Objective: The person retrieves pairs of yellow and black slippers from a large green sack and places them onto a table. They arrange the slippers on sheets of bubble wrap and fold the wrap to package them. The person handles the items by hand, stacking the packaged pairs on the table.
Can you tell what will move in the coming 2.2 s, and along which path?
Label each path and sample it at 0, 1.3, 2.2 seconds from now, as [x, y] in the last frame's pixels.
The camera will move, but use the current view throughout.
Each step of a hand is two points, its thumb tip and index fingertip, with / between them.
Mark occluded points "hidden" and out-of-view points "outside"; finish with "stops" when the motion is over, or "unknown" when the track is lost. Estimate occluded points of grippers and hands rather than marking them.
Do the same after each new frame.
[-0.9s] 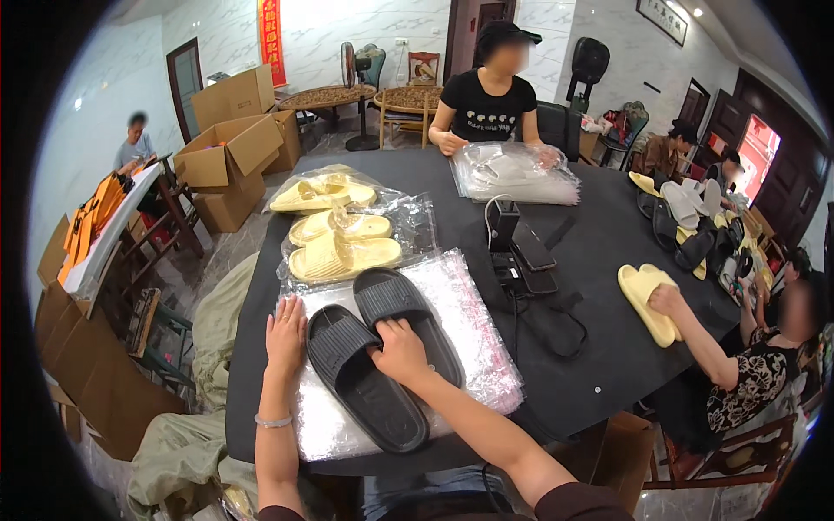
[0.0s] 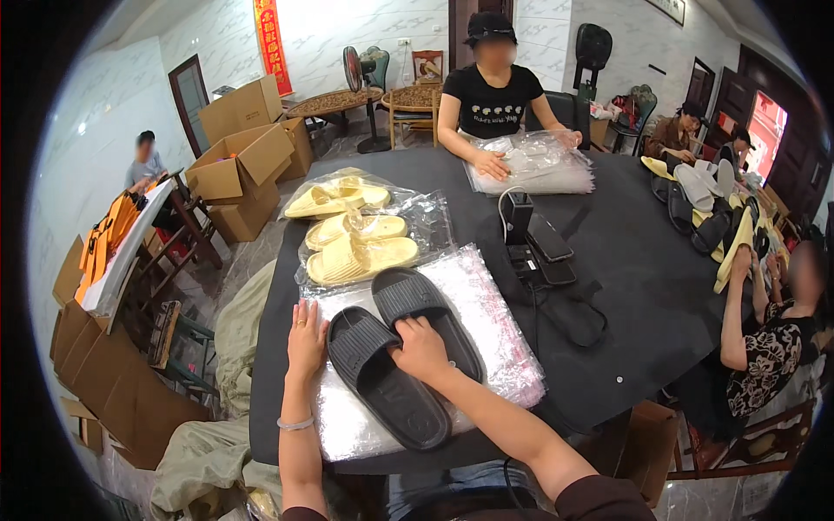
pair of black slippers: [405, 354] [382, 344] [559, 339]
right hand: [393, 348]/[399, 330] [383, 325]/[384, 312] [570, 323]/[572, 308]

